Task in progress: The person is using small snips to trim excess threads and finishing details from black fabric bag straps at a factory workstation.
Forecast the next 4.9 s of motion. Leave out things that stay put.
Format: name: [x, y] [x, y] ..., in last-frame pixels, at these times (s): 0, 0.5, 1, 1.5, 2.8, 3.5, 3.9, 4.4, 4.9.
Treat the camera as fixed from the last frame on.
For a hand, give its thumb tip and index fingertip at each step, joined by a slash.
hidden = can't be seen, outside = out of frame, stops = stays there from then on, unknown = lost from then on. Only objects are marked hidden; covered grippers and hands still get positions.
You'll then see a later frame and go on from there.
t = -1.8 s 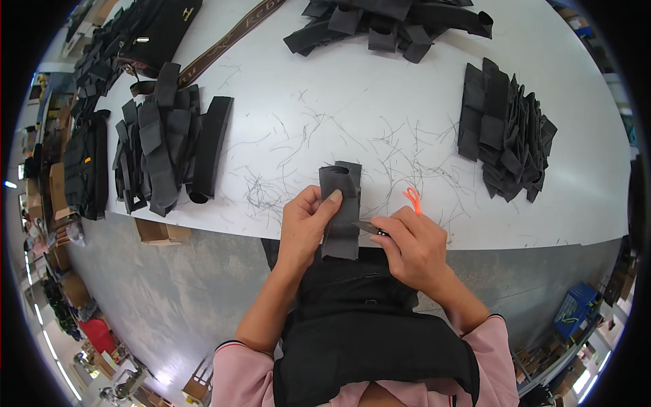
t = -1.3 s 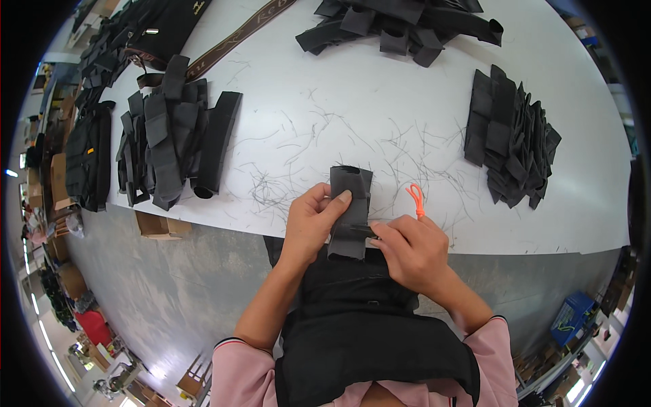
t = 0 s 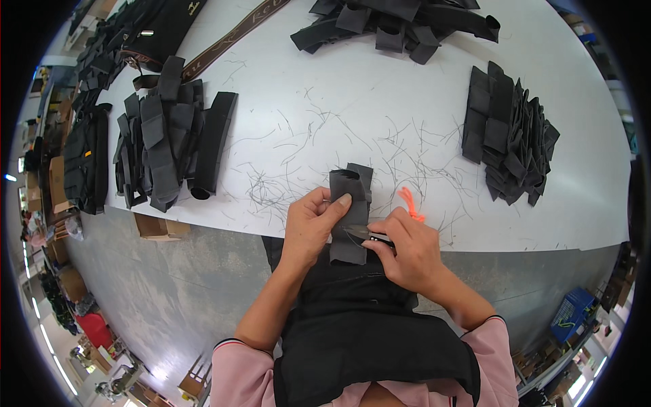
small thread snips with orange loop: [372, 236] [372, 235] [397, 235] [399, 243] [458, 150] [402, 171] [399, 168] [398, 199] [376, 211]
black fabric strap with loop: [474, 115] [474, 115] [474, 115] [474, 115] [455, 123] [396, 169] [388, 168] [357, 206] [353, 210]
left hand: [346, 198]/[347, 197] [347, 197]/[348, 200] [342, 195]/[344, 198] [343, 194]/[338, 205] [321, 156]/[330, 128] [393, 211]/[380, 153] [358, 176]/[364, 153] [335, 178]/[351, 190] [339, 187]/[351, 202]
right hand: [371, 241]/[377, 229] [373, 241]/[378, 231] [387, 241]/[397, 227] [387, 247]/[393, 235] [446, 129]/[470, 119] [381, 186]/[382, 147] [402, 174]/[401, 142] [375, 218]/[381, 195] [382, 220]/[379, 199]

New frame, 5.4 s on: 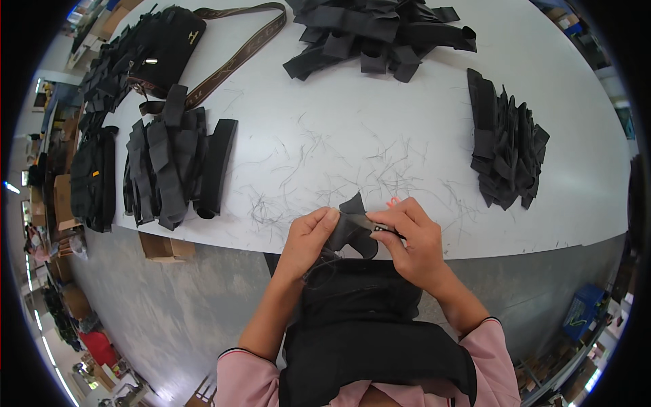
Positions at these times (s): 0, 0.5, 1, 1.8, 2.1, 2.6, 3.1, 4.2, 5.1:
small thread snips with orange loop: [376, 226] [355, 242] [348, 249] [353, 263] [370, 259] [389, 274] [378, 240] [368, 238] [368, 252]
black fabric strap with loop: [348, 232] [332, 259] [332, 267] [341, 280] [342, 277] [367, 224] [348, 199] [318, 201] [310, 193]
left hand: [332, 208]/[343, 221] [339, 224]/[351, 238] [350, 233]/[361, 244] [362, 249]/[373, 258] [360, 243]/[367, 255] [350, 250]/[345, 211] [345, 240]/[336, 211] [329, 215]/[341, 209] [304, 206]/[330, 185]
right hand: [377, 231]/[376, 215] [377, 240]/[364, 233] [374, 248]/[363, 244] [376, 261]/[365, 259] [383, 259]/[372, 253] [383, 248]/[379, 241] [387, 250]/[382, 231] [359, 240]/[354, 232] [372, 254]/[371, 238]

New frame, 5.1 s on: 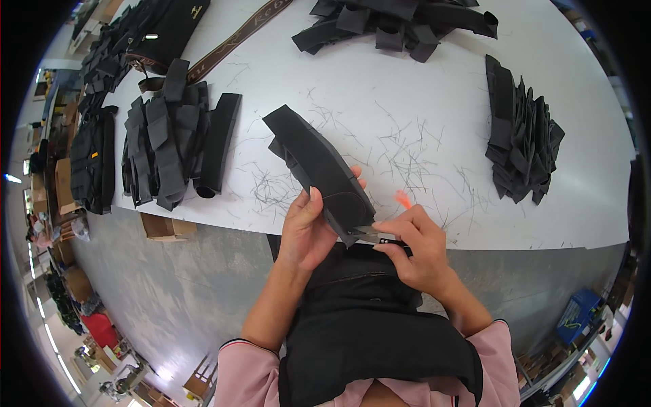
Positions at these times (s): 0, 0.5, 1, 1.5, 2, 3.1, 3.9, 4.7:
small thread snips with orange loop: [378, 239] [376, 243] [376, 217] [367, 222] [379, 217] [387, 228] [373, 236] [358, 238]
black fabric strap with loop: [321, 173] [320, 175] [321, 175] [332, 179] [334, 183] [337, 188] [342, 194] [343, 193]
left hand: [313, 186]/[341, 165] [311, 188]/[339, 166] [313, 198]/[339, 180] [322, 205]/[346, 196] [320, 201]/[338, 191] [322, 204]/[339, 202] [325, 210]/[338, 200] [333, 214]/[356, 204]
right hand: [383, 241]/[382, 224] [378, 244]/[381, 233] [377, 225]/[378, 209] [372, 225]/[369, 211] [381, 226]/[381, 209] [386, 232]/[388, 217] [383, 242]/[381, 230] [357, 243]/[359, 228]

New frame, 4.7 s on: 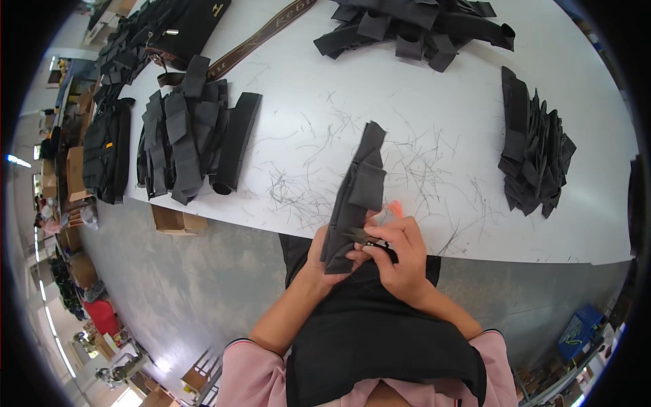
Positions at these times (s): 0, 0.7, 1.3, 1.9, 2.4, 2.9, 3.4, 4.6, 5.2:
small thread snips with orange loop: [370, 241] [360, 239] [361, 241] [360, 244] [372, 246] [382, 243] [393, 239] [405, 225] [407, 230]
black fabric strap with loop: [357, 196] [354, 195] [359, 196] [364, 199] [360, 198] [352, 193] [362, 200] [364, 227] [362, 230]
left hand: [346, 217]/[370, 209] [344, 210]/[360, 209] [347, 217]/[366, 209] [350, 215]/[364, 223] [344, 209]/[360, 206] [330, 205]/[340, 196] [344, 218]/[351, 209] [361, 222]/[362, 202] [359, 224]/[362, 204]
right hand: [369, 246]/[372, 231] [367, 245]/[371, 232] [359, 246]/[362, 230] [364, 247]/[367, 235] [376, 254]/[380, 238] [393, 255]/[390, 237] [375, 241]/[379, 225] [405, 232]/[411, 217] [405, 236]/[410, 220]

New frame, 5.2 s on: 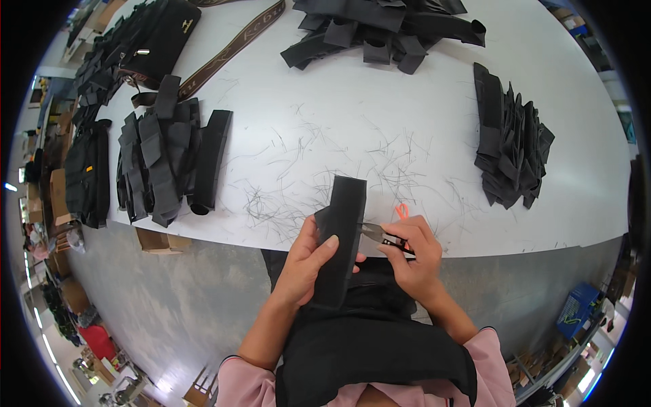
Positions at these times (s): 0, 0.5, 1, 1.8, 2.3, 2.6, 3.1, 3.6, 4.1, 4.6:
small thread snips with orange loop: [384, 237] [370, 234] [367, 238] [370, 232] [389, 196] [387, 200] [388, 202] [386, 210] stops
black fabric strap with loop: [339, 241] [345, 249] [344, 250] [347, 248] [349, 247] [339, 245] [336, 249] [332, 257] [327, 260] [329, 240]
left hand: [336, 236]/[338, 215] [339, 243]/[350, 226] [337, 245]/[348, 228] [345, 241]/[353, 224] [349, 224]/[371, 208] [349, 217]/[357, 193] [340, 221]/[356, 195] [334, 219]/[359, 203] [335, 222]/[362, 211] [352, 236]/[353, 208]
right hand: [383, 243]/[386, 228] [377, 240]/[375, 226] [375, 243]/[374, 231] [379, 237]/[373, 226] [375, 205]/[378, 196] [383, 208]/[384, 193] [384, 209]/[385, 199] [380, 215]/[387, 201] [379, 220]/[385, 206] [381, 221]/[386, 209]

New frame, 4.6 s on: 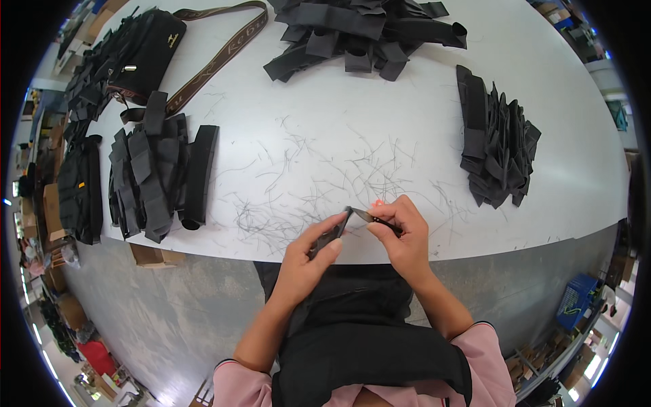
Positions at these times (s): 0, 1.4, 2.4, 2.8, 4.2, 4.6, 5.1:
small thread snips with orange loop: [374, 220] [375, 239] [353, 241] [352, 243] [365, 251] [369, 233] [369, 235]
black fabric strap with loop: [318, 249] [331, 247] [339, 253] [338, 253] [325, 244] stops
left hand: [341, 244]/[341, 217] [334, 241]/[332, 225] [348, 255]/[350, 235] [348, 256]/[351, 236] [328, 246]/[326, 229] [333, 251]/[334, 232] [334, 254]/[334, 234]
right hand: [369, 228]/[373, 216] [376, 245]/[377, 230] [357, 249]/[352, 231] [361, 246]/[353, 233] [353, 255]/[346, 238] [367, 240]/[369, 223] [370, 239]/[371, 225]

